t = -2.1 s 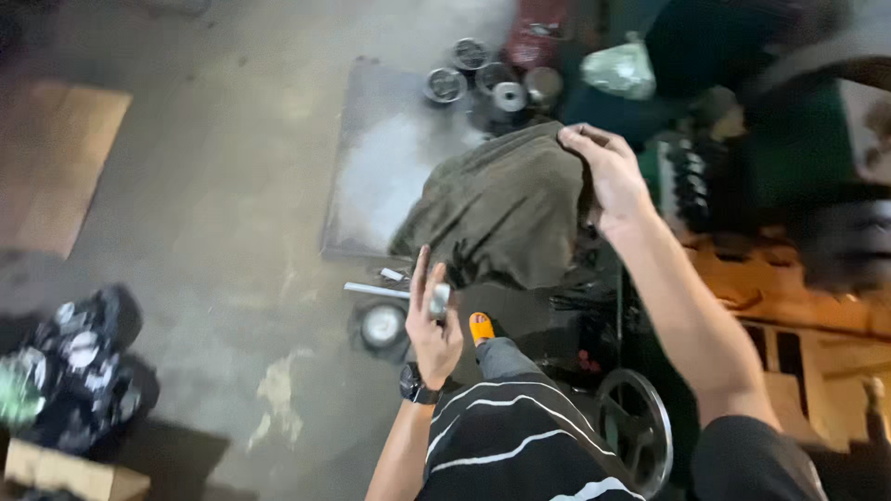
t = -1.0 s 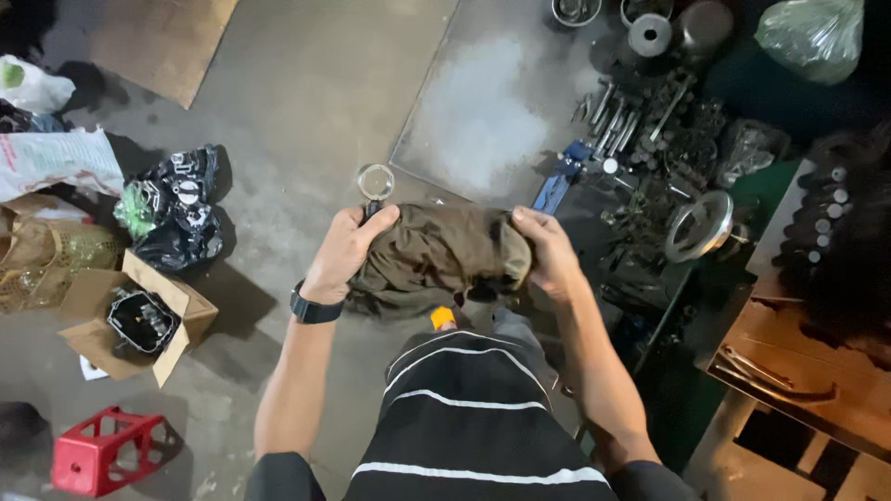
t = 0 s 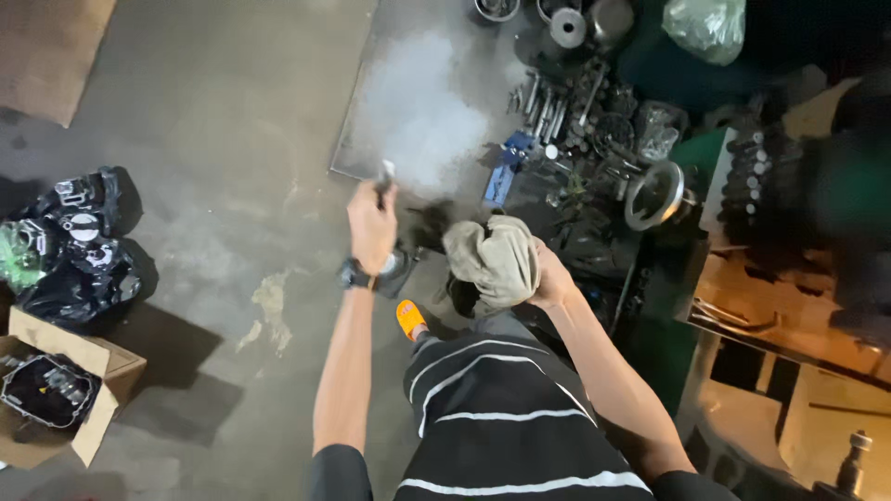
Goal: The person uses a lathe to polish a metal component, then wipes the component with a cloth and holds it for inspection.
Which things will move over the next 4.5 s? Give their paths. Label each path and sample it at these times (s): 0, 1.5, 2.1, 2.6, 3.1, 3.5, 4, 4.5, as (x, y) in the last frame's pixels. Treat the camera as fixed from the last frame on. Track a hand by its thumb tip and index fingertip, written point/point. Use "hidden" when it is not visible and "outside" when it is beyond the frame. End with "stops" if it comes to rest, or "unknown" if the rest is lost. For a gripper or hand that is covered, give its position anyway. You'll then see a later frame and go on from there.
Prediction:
olive-brown cloth rag: (490, 262) (428, 302) (496, 198) (608, 242) (664, 275) (618, 224) (592, 191) (544, 268)
steel connecting rod: (383, 186) (412, 256) (381, 244) (515, 219) (544, 235) (654, 185) (523, 195) (540, 219)
left hand: (391, 183)/(386, 191) (410, 277)/(406, 293) (394, 242)/(400, 234) (518, 229)/(525, 215) (562, 238)/(562, 243) (676, 201)/(675, 214) (537, 197)/(539, 179) (545, 235)/(547, 231)
right hand: (509, 257)/(503, 250) (434, 254)/(421, 234) (576, 189)/(556, 188) (698, 248)/(703, 245) (791, 252)/(771, 269) (635, 244)/(621, 236) (626, 187)/(624, 181) (537, 310)/(616, 257)

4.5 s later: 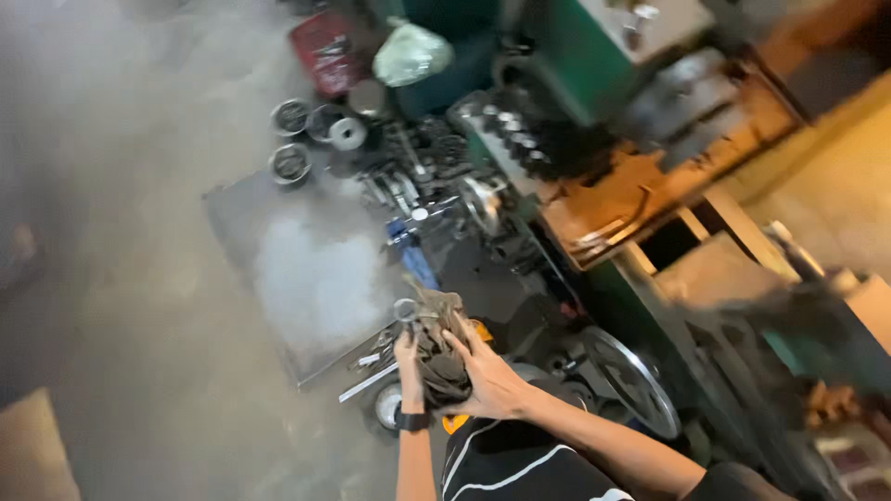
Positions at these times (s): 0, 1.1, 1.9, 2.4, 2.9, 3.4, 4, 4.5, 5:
olive-brown cloth rag: (443, 351) (524, 110) (526, 118) stops
steel connecting rod: (406, 321) (362, 332) (370, 405) (354, 399) (375, 375) (403, 419) (385, 494) outside outside
short shiny steel pin: (640, 21) (640, 21) (640, 21) (640, 21) (523, 218) (401, 424) (394, 469) outside outside
left hand: (419, 329)/(422, 321) (376, 324)/(377, 317) (382, 393)/(385, 387) (370, 391)/(368, 383) (377, 360)/(362, 348) (402, 416)/(394, 398) (364, 500)/(359, 455) outside/(352, 475) outside/(354, 476)
right hand: (440, 415)/(444, 327) (529, 111)/(537, 77) (524, 86)/(534, 63) (555, 62)/(563, 61) (617, 50)/(627, 45) (406, 416)/(394, 409) (401, 469)/(392, 454) outside/(381, 491) outside/(375, 495)

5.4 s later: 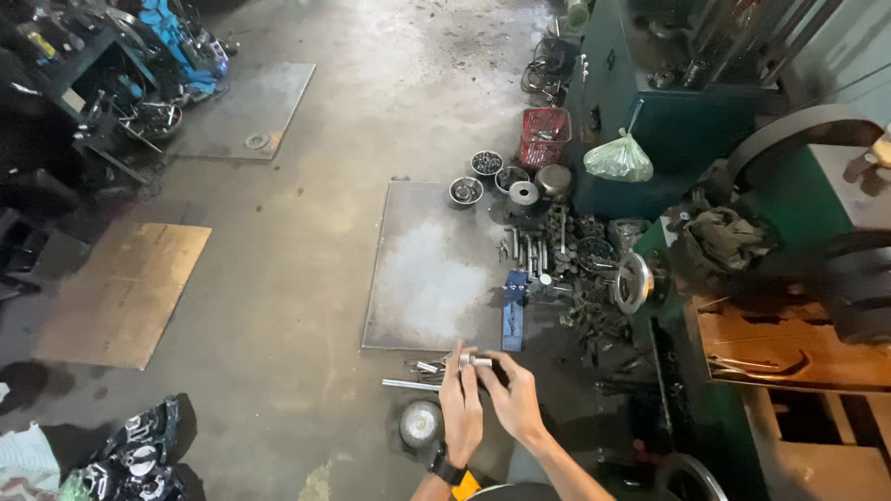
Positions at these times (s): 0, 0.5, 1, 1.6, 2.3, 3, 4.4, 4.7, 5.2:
steel connecting rod: (465, 370) (502, 399) (508, 406) (509, 413) (497, 411) (503, 389) (502, 408) (496, 418) (487, 389)
short shiny steel pin: (480, 362) (515, 389) (516, 395) (510, 400) (505, 404) hidden hidden hidden hidden
left hand: (467, 369)/(460, 342) (510, 400)/(509, 382) (518, 410)/(509, 384) (518, 413)/(509, 388) (488, 409)/(497, 391) (485, 417)/(480, 371) (486, 412)/(470, 390) (483, 410)/(470, 376) (466, 400)/(471, 361)
right hand: (481, 368)/(475, 356) (514, 361)/(499, 383) (516, 363)/(506, 386) (518, 366)/(517, 397) (513, 388)/(518, 411) (506, 406)/(514, 427) (511, 382)/(522, 409) (504, 387)/(513, 412) (504, 390)/(508, 422)

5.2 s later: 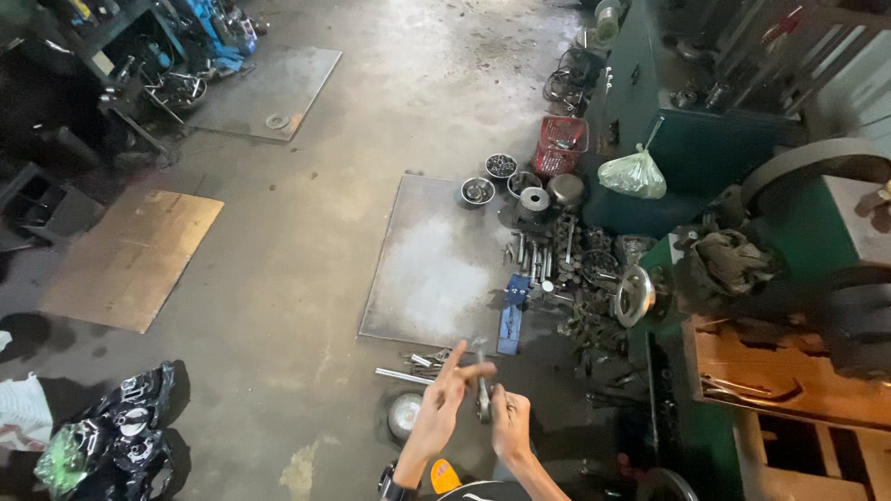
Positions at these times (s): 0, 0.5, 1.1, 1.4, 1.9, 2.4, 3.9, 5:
steel connecting rod: (482, 383) (493, 429) (486, 436) (492, 430) (470, 419) (492, 433) (471, 442) (474, 456)
short shiny steel pin: hidden hidden hidden hidden (488, 409) hidden (505, 427) hidden
left hand: (462, 388)/(469, 352) (466, 410)/(485, 407) (468, 416)/(470, 394) (471, 420)/(472, 388) (472, 423)/(473, 401) (499, 431)/(500, 419) (480, 447)/(483, 440) (480, 461)/(478, 449)
right hand: (498, 385)/(499, 417) (502, 386)/(508, 411) (494, 388)/(501, 419) (499, 385)/(508, 414) (500, 388)/(499, 411) (506, 385)/(503, 410) (517, 393)/(501, 407) (497, 405)/(502, 428)

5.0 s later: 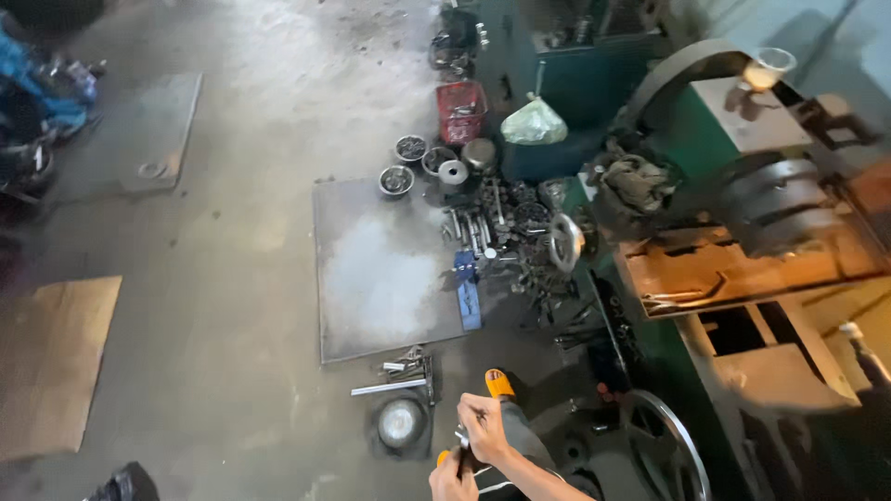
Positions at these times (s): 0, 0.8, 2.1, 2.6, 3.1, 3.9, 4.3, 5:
steel connecting rod: (461, 452) (445, 448) (467, 420) (459, 414) (430, 429) (454, 434) (429, 400) (459, 426)
short shiny steel pin: hidden hidden (475, 396) (480, 396) (434, 402) (452, 404) (444, 421) (465, 416)
left hand: (468, 455)/(463, 444) (451, 444)/(451, 451) (449, 429)/(460, 430) (455, 432)/(455, 433) (426, 427)/(442, 454) (430, 455)/(410, 410) (404, 409)/(399, 365) (426, 431)/(417, 415)
right hand: (462, 404)/(473, 424) (431, 406)/(450, 421) (458, 425)/(451, 389) (472, 424)/(474, 404) (461, 390)/(448, 377) (451, 410)/(446, 399) (451, 421)/(445, 411) (468, 415)/(463, 410)

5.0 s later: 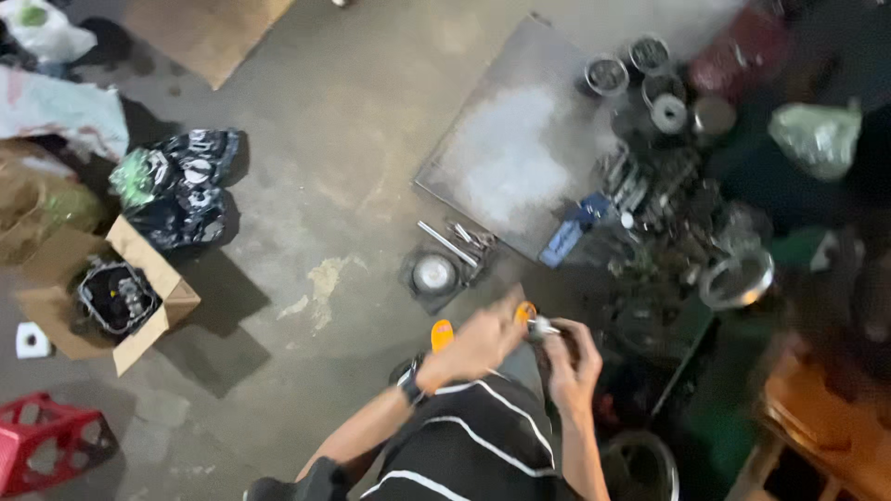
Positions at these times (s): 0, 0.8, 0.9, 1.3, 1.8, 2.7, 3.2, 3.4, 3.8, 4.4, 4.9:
steel connecting rod: (535, 331) (542, 316) (559, 357) (557, 350) (558, 318) (552, 320) (563, 353) (569, 324) (566, 349) (568, 339) (569, 338)
short shiny steel pin: (547, 330) hidden hidden hidden hidden hidden hidden hidden hidden (579, 345) hidden
left hand: (526, 317)/(526, 297) (551, 319)/(540, 254) (562, 353)/(561, 267) (540, 384)/(553, 280) (552, 316)/(533, 243) (543, 338)/(545, 260) (559, 382)/(565, 285) (568, 321)/(551, 243) (568, 388)/(582, 286) (563, 351)/(569, 358) (572, 351)/(566, 360)
right hand: (551, 331)/(548, 323) (558, 344)/(554, 341) (563, 340)/(560, 340) (571, 339)/(563, 335) (558, 345)/(555, 339) (572, 349)/(566, 348) (579, 339)/(571, 335) (565, 343)/(558, 340) (577, 343)/(574, 335) (594, 339)/(586, 329) (562, 341)/(565, 309)

